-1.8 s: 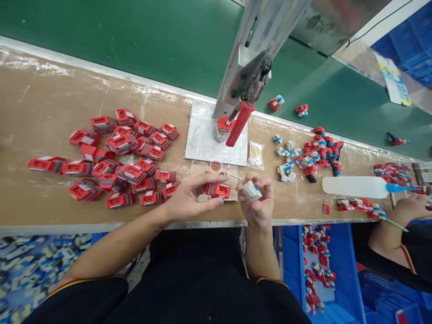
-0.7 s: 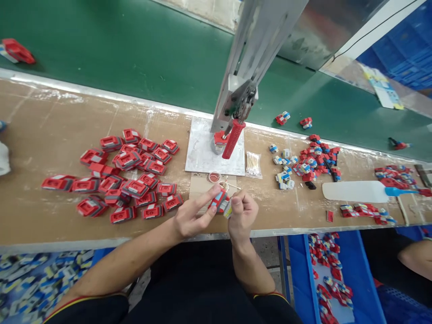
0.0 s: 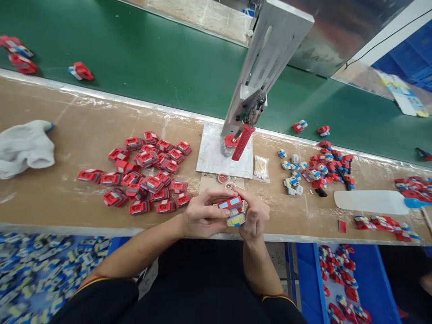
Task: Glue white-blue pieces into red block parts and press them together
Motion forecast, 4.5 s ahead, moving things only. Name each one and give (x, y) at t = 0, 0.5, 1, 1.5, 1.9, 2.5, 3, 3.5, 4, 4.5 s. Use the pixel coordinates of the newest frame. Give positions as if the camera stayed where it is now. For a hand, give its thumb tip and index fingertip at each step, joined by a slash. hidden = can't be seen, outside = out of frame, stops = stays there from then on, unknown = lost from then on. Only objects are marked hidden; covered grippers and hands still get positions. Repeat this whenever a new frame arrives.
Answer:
red block part: (231, 204) (233, 201) (247, 214) (252, 223) (216, 155) (204, 140) (208, 143) (226, 136) (235, 139) (232, 142)
white-blue piece: (236, 219) (233, 216) (245, 224) (250, 236) (219, 166) (206, 150) (208, 152) (227, 145) hidden hidden
red block with white-blue insert: (230, 141) (230, 141) (230, 141) (230, 141) (230, 141) (230, 141) (250, 142) (304, 131) stops
red press lever: (242, 143) (242, 143) (242, 143) (242, 143) (242, 143) (318, 2) (305, 20) (305, 20) (332, 20) (257, 136)
left hand: (233, 223)/(232, 218) (232, 232)/(228, 198) (242, 229)/(249, 206) (247, 242)/(247, 211) (221, 173)/(216, 147) (211, 155)/(205, 140) (214, 157)/(207, 145) (226, 148)/(223, 137) (232, 148)/(231, 138) (232, 148)/(232, 141)
right hand: (254, 214)/(230, 189) (247, 205)/(232, 202) (261, 212)/(246, 203) (266, 215)/(251, 214) (262, 178)/(250, 161) (282, 126)/(287, 96) (247, 144)/(247, 139) (274, 110)/(280, 99) unknown

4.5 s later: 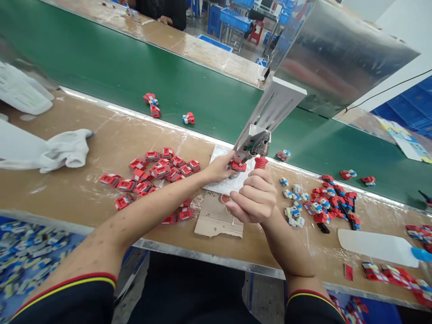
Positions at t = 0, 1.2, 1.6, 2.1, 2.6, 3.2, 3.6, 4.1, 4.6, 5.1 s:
red block part: (155, 112) (177, 121) (176, 121) (224, 186) (223, 189) (224, 194) (224, 194) (224, 195) (222, 195) (221, 192)
cotton swab: (241, 211) (241, 211) (241, 211) (237, 207) (233, 204) (236, 200) (233, 200) (233, 201) (236, 200) (251, 206)
red press lever: (261, 166) (249, 168) stops
left hand: (238, 171)/(238, 164) (185, 119)/(181, 113) (186, 121)/(182, 116) (223, 189)/(224, 180) (229, 205)/(224, 191) (232, 211)/(228, 197) (231, 211)/(227, 197) (232, 212)/(228, 197) (230, 207)/(226, 197) (227, 202)/(225, 193)
right hand: (222, 207)/(228, 202) (280, 242)/(270, 246) (244, 215)/(242, 209) (230, 210)/(227, 213) (236, 206)/(234, 209) (242, 198)/(245, 199) (239, 198)/(242, 199) (240, 199)/(242, 200) (241, 202)/(244, 200) (252, 204)/(254, 204)

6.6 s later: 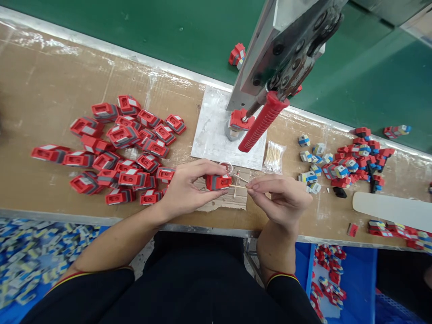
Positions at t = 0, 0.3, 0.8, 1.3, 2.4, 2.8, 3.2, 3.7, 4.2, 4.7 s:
red block part: (218, 182) (219, 182) (214, 174) (217, 180) (219, 183) (219, 183) (215, 179) (204, 160) (216, 168) (226, 182)
white-blue piece: hidden hidden hidden hidden hidden hidden hidden hidden (321, 166) (254, 197)
cotton swab: (240, 187) (237, 189) (238, 182) (238, 182) (229, 192) (235, 191) (259, 188) (243, 181) stops
left hand: (230, 190)/(229, 177) (231, 190)/(229, 177) (225, 183)/(222, 168) (229, 188)/(229, 175) (231, 192)/(230, 179) (231, 191)/(231, 179) (226, 187)/(226, 173) (211, 169)/(206, 150) (222, 180)/(217, 160) (226, 194)/(233, 175)
right hand: (245, 186)/(248, 195) (251, 192)/(255, 198) (242, 182)/(238, 188) (246, 184)/(247, 195) (240, 197)/(239, 206) (241, 196)/(242, 205) (259, 192)/(263, 197) (312, 176)/(311, 172) (307, 159)/(307, 155) (243, 210)/(256, 186)

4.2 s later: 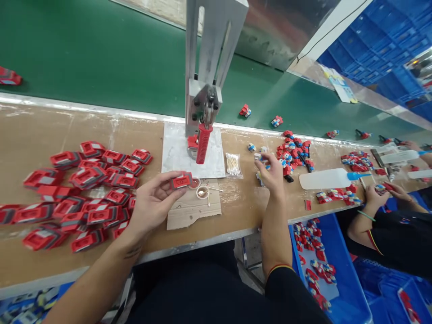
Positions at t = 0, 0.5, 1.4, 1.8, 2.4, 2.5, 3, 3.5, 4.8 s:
red block part: (193, 142) (193, 142) (193, 142) (193, 142) (193, 142) (193, 142) (193, 142) (198, 136) (240, 124)
white-blue piece: (193, 150) (193, 150) (193, 150) (193, 150) (193, 150) (193, 150) (193, 150) (198, 144) (250, 122)
red block part: (182, 181) (188, 190) (183, 190) (181, 185) (177, 200) (167, 211) (59, 268) (75, 243) (192, 139)
white-blue piece: (264, 161) (213, 193) (204, 197) (195, 191) (190, 209) (181, 221) (81, 264) (107, 240) (194, 149)
red press lever: (203, 144) (203, 144) (203, 144) (203, 144) (203, 144) (203, 144) (254, 31) (235, 20) (206, 160)
left hand: (188, 189)/(182, 175) (194, 200)/(197, 183) (191, 203)/(197, 178) (191, 205)/(194, 179) (195, 224)/(181, 191) (187, 245)/(174, 199) (49, 274)/(92, 217) (95, 256)/(101, 215) (200, 149)/(199, 134)
right hand: (254, 159)/(254, 156) (208, 205)/(215, 185) (202, 203)/(207, 187) (185, 198)/(198, 188) (192, 221)/(195, 181) (194, 226)/(195, 183) unknown

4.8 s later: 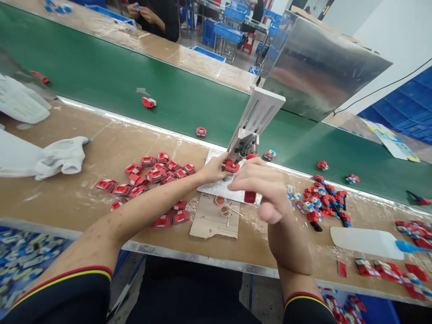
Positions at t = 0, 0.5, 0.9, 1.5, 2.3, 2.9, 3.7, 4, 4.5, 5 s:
red block part: (201, 132) (201, 132) (214, 136) (213, 187) (207, 190) (205, 190) (206, 190) (206, 190) (208, 192) (210, 193)
cotton swab: (234, 212) (234, 212) (236, 211) (226, 208) (225, 206) (222, 209) (229, 206) (230, 208) (218, 209) (229, 205)
red press lever: (251, 180) (238, 170) stops
left hand: (233, 174)/(235, 162) (230, 178)/(234, 166) (220, 139)/(218, 136) (215, 204)/(214, 192) (215, 216)/(218, 201) (214, 213)/(219, 201) (209, 209)/(214, 200) stops
right hand: (264, 224)/(224, 204) (220, 200)/(227, 203) (247, 221)/(244, 220) (224, 213)/(220, 216) (225, 204)/(228, 203) (226, 206)/(226, 205) (230, 208)/(225, 211) (232, 206)/(230, 207) (223, 210)/(220, 208) (233, 208)/(231, 205)

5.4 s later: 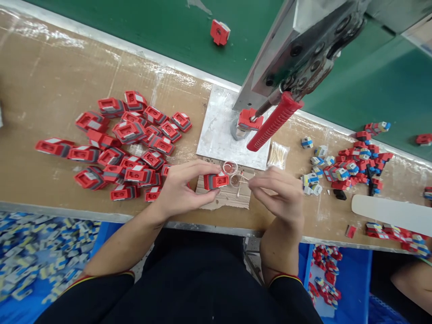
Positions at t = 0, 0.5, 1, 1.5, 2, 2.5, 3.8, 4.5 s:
red block part: (216, 181) (218, 185) (216, 185) (215, 182) (210, 174) (221, 188) (221, 217) (126, 190)
white-blue piece: hidden hidden hidden hidden (320, 182) (308, 196) (225, 234) (128, 210)
cotton swab: (244, 182) (231, 183) (234, 188) (251, 189) (247, 179) stops
left hand: (216, 184)/(224, 174) (219, 188)/(229, 178) (215, 185)/(225, 177) (215, 187)/(222, 176) (211, 180)/(214, 166) (222, 196)/(225, 181) (227, 245)/(228, 205) (103, 215)/(140, 182)
right hand: (247, 181)/(242, 186) (237, 186)/(235, 191) (241, 188)/(238, 196) (258, 191)/(258, 195) (317, 184)/(319, 177) (312, 200)/(307, 190) (221, 267)/(235, 209) (250, 187)/(248, 165)

